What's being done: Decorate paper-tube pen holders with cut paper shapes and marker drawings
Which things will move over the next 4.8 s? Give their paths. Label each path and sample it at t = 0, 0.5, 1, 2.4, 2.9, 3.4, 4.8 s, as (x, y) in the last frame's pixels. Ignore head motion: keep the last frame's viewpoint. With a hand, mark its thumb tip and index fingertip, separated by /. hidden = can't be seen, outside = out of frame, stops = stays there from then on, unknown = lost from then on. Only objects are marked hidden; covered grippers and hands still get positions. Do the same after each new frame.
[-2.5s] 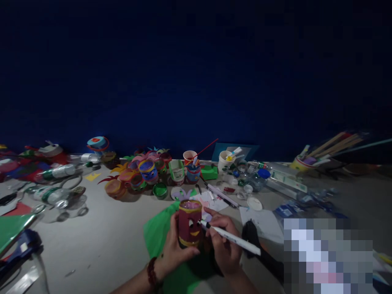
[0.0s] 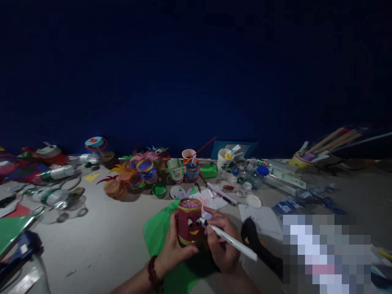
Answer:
white marker with black tip: (230, 239) (230, 239) (233, 238) (235, 232) stops
left hand: (196, 250)/(181, 208) (195, 250)/(179, 208) (192, 249)/(178, 209) (187, 251)/(180, 210) stops

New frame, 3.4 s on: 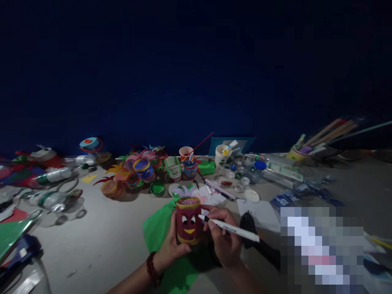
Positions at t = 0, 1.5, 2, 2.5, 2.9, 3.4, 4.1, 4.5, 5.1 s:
maroon paper-tube pen holder with a face: (189, 220) (188, 221) (188, 219) (187, 218) (188, 218) (187, 218) (187, 219) (184, 215) (180, 208)
white marker with black tip: (232, 228) (232, 227) (234, 226) (224, 251) (232, 234) (231, 225) (232, 228) (229, 227) (217, 220)
right hand: (211, 219)/(209, 221) (211, 220)/(210, 223) (213, 217)/(212, 220) (204, 235)/(201, 232) (212, 223)/(211, 222) (212, 217)/(211, 220) (212, 218)/(211, 218) (212, 215)/(212, 211) (214, 217)/(212, 200)

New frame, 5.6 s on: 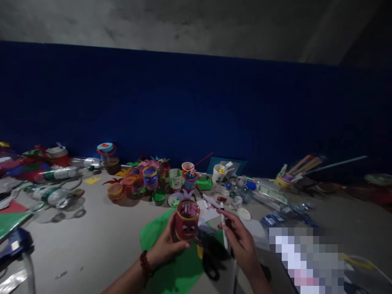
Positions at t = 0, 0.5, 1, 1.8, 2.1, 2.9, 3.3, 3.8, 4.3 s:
maroon paper-tube pen holder with a face: (187, 222) (184, 217) (172, 205) (178, 209) (179, 210) (180, 212) (179, 211) (179, 209) (181, 213)
white marker with black tip: (224, 229) (222, 204) (211, 207) (207, 206) (206, 204) hidden hidden (208, 198) (204, 202)
left hand: (185, 245)/(180, 208) (184, 238)/(178, 205) (177, 220)/(167, 198) (180, 228)/(171, 199) (180, 229)/(172, 200) (181, 232)/(175, 201) (181, 230)/(173, 200) (179, 230)/(174, 201) (182, 232)/(178, 204)
right hand: (225, 224)/(221, 211) (226, 211)/(221, 201) (222, 225)/(214, 217) (213, 217)/(204, 204) (212, 212)/(203, 203) (198, 198)/(198, 194) (193, 202)/(193, 199) (213, 202)/(208, 200) (210, 210)/(206, 202)

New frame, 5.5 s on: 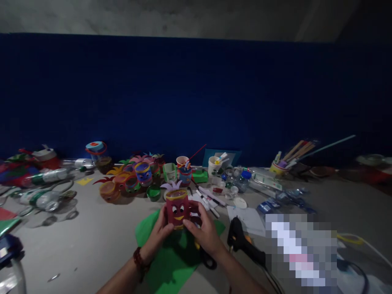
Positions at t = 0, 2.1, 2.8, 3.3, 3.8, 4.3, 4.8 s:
left hand: (172, 222)/(170, 201) (180, 240)/(179, 207) stops
right hand: (185, 219)/(187, 203) (191, 238)/(189, 234) (191, 235)/(188, 229) stops

